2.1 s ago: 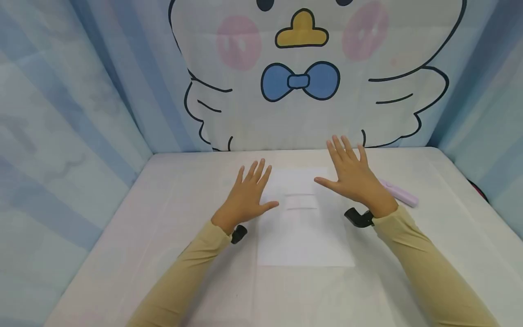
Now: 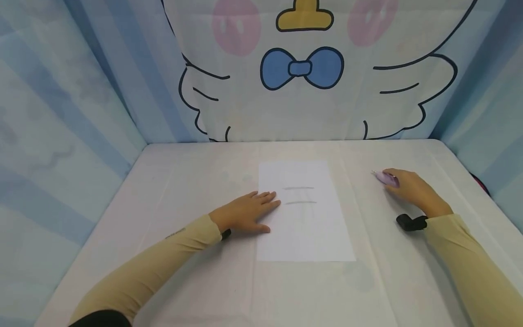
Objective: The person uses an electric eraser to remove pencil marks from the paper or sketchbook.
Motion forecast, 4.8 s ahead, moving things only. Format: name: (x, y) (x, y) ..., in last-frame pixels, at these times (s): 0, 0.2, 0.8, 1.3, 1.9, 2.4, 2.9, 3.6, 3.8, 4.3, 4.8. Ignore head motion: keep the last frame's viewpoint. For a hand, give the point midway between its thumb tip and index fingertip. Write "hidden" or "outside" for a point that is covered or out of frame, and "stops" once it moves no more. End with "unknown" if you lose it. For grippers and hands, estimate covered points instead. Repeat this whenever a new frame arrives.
lavender electric eraser: (387, 179) (386, 180) (385, 180) (384, 179) (370, 175) (362, 176) (349, 175) (334, 176) (330, 176) stops
right hand: (385, 180) (386, 180) (385, 180) (384, 179) (364, 175) (361, 175) (350, 177) (338, 177) stops

